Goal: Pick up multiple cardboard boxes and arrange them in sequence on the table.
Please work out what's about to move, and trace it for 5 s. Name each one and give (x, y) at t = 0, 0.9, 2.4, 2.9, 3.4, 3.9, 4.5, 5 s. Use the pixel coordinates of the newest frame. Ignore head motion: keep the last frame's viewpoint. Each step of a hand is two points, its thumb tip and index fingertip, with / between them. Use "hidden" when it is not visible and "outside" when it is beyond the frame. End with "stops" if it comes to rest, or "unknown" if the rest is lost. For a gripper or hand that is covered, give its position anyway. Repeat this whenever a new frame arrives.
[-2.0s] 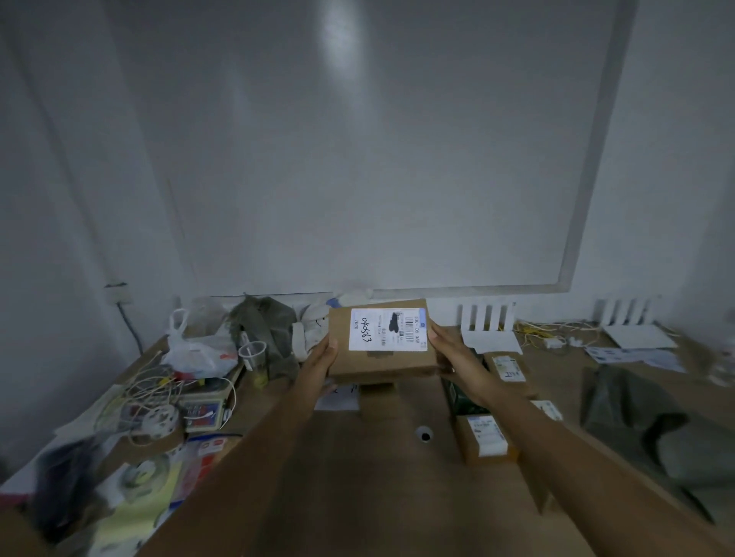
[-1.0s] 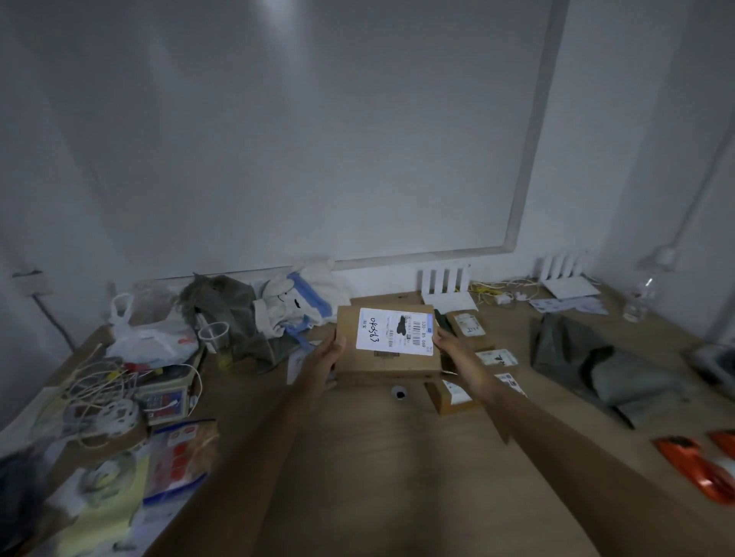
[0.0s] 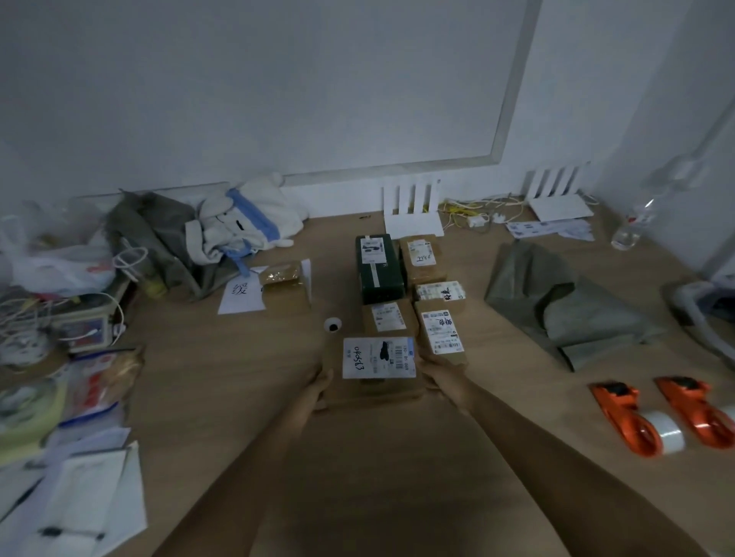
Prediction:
wide cardboard box with black-marked label: (374, 370) (393, 358) (397, 352) stops
left hand: (334, 368)/(327, 363) (367, 359)/(361, 355) (312, 323)/(308, 323) (222, 316)/(226, 314) (161, 299)/(171, 299) (198, 282)/(207, 283) (246, 278)/(250, 282) (259, 270)/(264, 272)
right hand: (417, 360)/(408, 355) (426, 354)/(421, 353) (406, 309)/(401, 310) (329, 297)/(334, 297) (266, 274)/(267, 279) (275, 261)/(283, 269) (294, 257)/(296, 261) (290, 265)/(290, 270)

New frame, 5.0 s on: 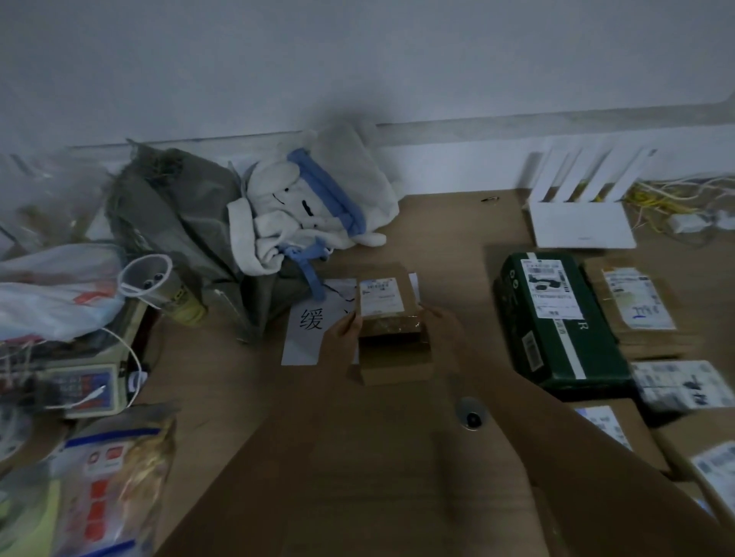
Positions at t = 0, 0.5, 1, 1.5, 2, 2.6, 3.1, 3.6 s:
long flat cardboard box: (389, 308) (379, 255) (409, 308) outside outside hidden outside outside
left hand: (359, 320)/(363, 316) (342, 310)/(348, 289) (323, 400)/(355, 394) unknown
right hand: (414, 313)/(409, 316) (425, 310)/(428, 268) (535, 367)/(514, 340) outside outside unknown

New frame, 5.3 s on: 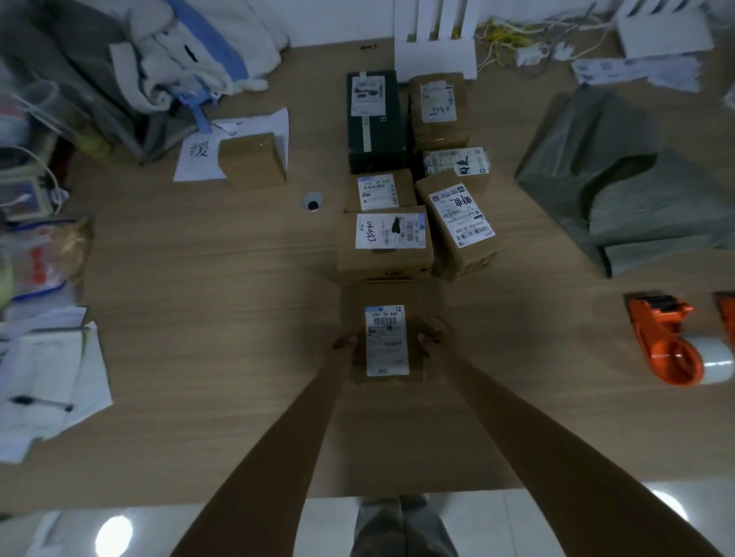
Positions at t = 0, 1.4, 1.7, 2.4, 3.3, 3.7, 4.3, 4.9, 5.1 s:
long flat cardboard box: (387, 333) outside stops
small taped cardboard box: (253, 161) (253, 161) (253, 161) (253, 161) (225, 133) (165, 67) outside outside outside

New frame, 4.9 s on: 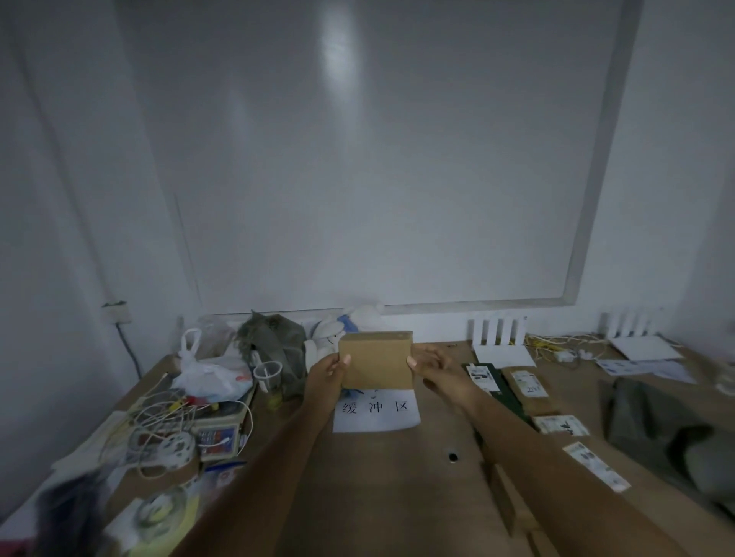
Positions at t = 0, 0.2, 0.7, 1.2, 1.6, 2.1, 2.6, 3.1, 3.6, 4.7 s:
small taped cardboard box: (377, 359) (368, 376) (392, 376) (407, 373) (408, 368) (411, 369) (406, 377) (402, 375) (417, 378) (449, 382)
left hand: (348, 356)/(351, 360) (342, 367)/(339, 363) (389, 381)/(368, 353) (418, 376)/(385, 351) (420, 376)/(382, 345) (408, 356)/(387, 349) (385, 338)/(386, 364) (385, 367)/(391, 367) (397, 377)/(394, 366) (436, 382)/(424, 362)
right hand: (407, 360)/(413, 351) (393, 382)/(399, 368) (409, 384)/(418, 366) (426, 371)/(427, 361) (436, 361)/(422, 348) (426, 352)/(421, 364) (429, 355)/(417, 363) (425, 367)/(422, 359) (440, 372)/(436, 357) (476, 379)/(471, 357)

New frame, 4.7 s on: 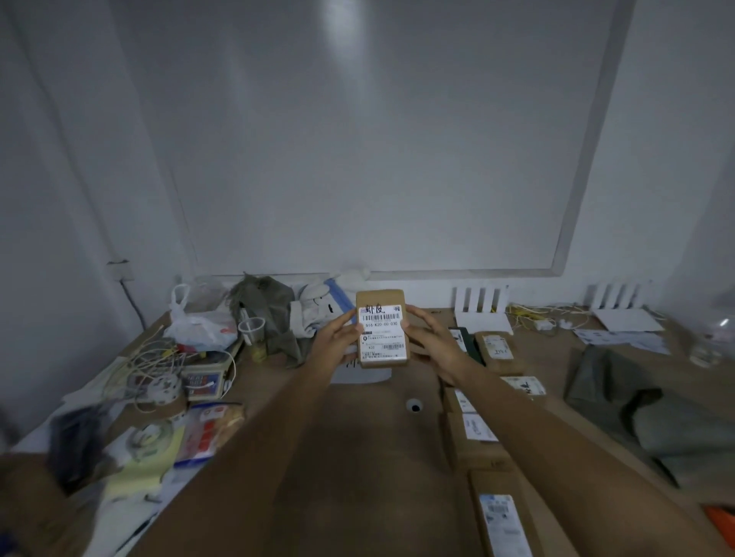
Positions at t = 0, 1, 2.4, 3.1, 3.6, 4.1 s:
small taped cardboard box: (381, 328) (487, 398) (607, 436) (595, 489) (575, 499) (574, 498)
left hand: (363, 326)/(359, 311) (464, 394)/(455, 368) (594, 430)/(588, 421) (582, 488)/(566, 479) (560, 500)/(540, 491) (564, 494)/(549, 487)
right hand: (401, 325)/(403, 308) (510, 400)/(511, 382) (629, 432)/(620, 421) (610, 483)/(599, 475) (595, 496)/(589, 483) (590, 495)/(580, 488)

